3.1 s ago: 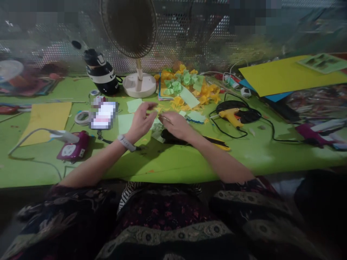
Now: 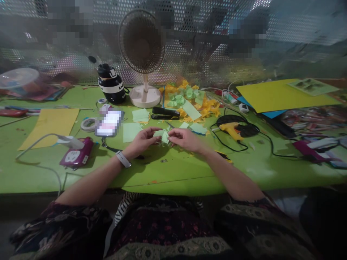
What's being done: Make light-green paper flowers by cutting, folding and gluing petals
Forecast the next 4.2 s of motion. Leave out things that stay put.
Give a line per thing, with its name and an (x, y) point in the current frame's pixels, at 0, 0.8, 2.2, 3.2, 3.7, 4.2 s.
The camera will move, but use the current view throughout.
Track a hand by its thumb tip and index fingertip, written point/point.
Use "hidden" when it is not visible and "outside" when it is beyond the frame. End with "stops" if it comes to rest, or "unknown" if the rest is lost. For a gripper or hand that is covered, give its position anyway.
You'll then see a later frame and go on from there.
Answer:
left hand: (162, 137)/(162, 131) (163, 140)/(163, 132) (167, 150)/(168, 137) (166, 145)/(163, 135) (163, 142)/(163, 129) (161, 139)/(163, 128)
right hand: (168, 139)/(166, 139) (166, 141)/(166, 140) (166, 149)/(158, 138) (161, 144)/(159, 139) (165, 135)/(164, 137) (167, 136)/(167, 138)

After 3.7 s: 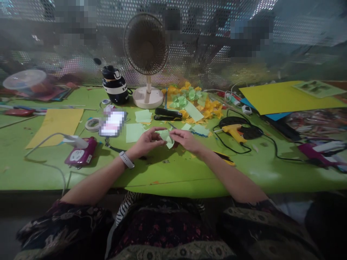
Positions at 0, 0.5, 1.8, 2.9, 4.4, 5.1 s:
left hand: (166, 143)/(166, 130) (163, 140)/(165, 129) (161, 139)/(165, 132) (164, 139)/(165, 131) (162, 137)/(161, 126) (164, 138)/(163, 127)
right hand: (168, 136)/(166, 138) (169, 137)/(169, 139) (169, 139)/(169, 139) (169, 138)/(170, 131) (168, 142)/(161, 135) (166, 138)/(173, 142)

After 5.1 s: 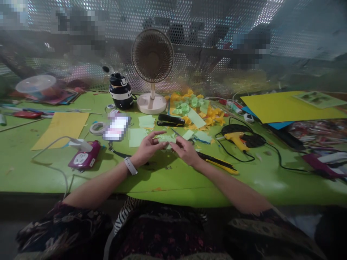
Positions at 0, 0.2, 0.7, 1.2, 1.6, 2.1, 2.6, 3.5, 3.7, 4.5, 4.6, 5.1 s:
left hand: (168, 143)/(166, 132) (168, 143)/(165, 132) (164, 138)/(165, 131) (165, 142)/(166, 133) (162, 139)/(165, 132) (163, 139)/(165, 133) (164, 141)/(166, 135) (163, 138)/(163, 133) (163, 139)/(164, 135) (165, 141)/(166, 135) (164, 139)/(166, 134) (162, 139)/(165, 135)
right hand: (169, 143)/(175, 148) (169, 145)/(174, 149) (170, 142)/(173, 147) (174, 137)/(174, 144) (174, 137)/(174, 144) (174, 137)/(174, 144) (173, 140)/(173, 145) (176, 136)/(173, 140) (174, 139)/(172, 141) (174, 141)/(168, 139) stops

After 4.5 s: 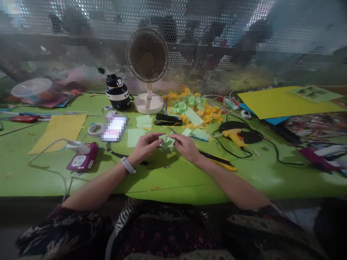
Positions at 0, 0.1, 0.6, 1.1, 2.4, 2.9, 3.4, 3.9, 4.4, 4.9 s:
left hand: (163, 140)/(164, 135) (161, 138)/(163, 133) (160, 138)/(163, 134) (161, 140)/(164, 135) (160, 144)/(166, 139) (163, 144)/(167, 139) (165, 158)/(169, 134) (165, 142)/(165, 130) stops
right hand: (172, 140)/(166, 138) (172, 139)/(166, 137) (171, 140)/(166, 138) (171, 141)/(166, 139) (171, 144)/(163, 139) (169, 146)/(161, 137) (166, 161)/(163, 131) (169, 144)/(165, 133) (169, 142)/(166, 138) (170, 142)/(169, 138)

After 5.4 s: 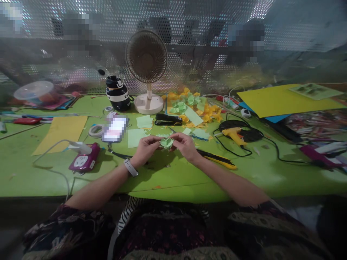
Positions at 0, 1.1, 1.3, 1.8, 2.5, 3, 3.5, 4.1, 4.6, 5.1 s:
small light-green paper piece: (187, 131) (187, 131) (186, 134) (173, 135) (168, 144) (165, 139) (163, 138) (160, 137) (155, 133) (154, 131)
black-handled scissors: (184, 137) (184, 137) (184, 137) (184, 137) (184, 137) (184, 137) (180, 137) (182, 130) (170, 135) (167, 138)
left hand: (164, 142)/(164, 140) (162, 138)/(160, 141) (163, 140)/(159, 142) (165, 137)/(164, 136) (166, 140)/(166, 140) (164, 136)/(161, 140) (163, 136)/(160, 140) (163, 136)/(157, 140) (161, 133)/(156, 138) (158, 131)/(154, 135)
right hand: (169, 142)/(169, 141) (186, 127)/(186, 127) (186, 129)/(189, 131) (174, 132)/(178, 132) (168, 146)/(171, 147) (177, 137)/(178, 138) (185, 142)/(188, 142) (187, 140)/(188, 138) (174, 143)/(181, 140) (170, 148)/(178, 144)

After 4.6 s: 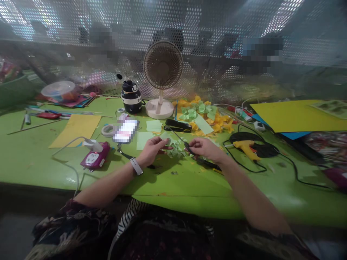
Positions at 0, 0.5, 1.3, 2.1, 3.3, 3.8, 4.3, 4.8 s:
black-handled scissors: (185, 143) (183, 146) (181, 149) stops
left hand: (171, 139)/(165, 143) (168, 137)/(163, 140) (168, 138)/(165, 141) (168, 139)/(164, 141) (168, 139)/(164, 142) (165, 135)/(162, 138) stops
right hand: (184, 151)/(190, 148) (179, 155)/(186, 152) stops

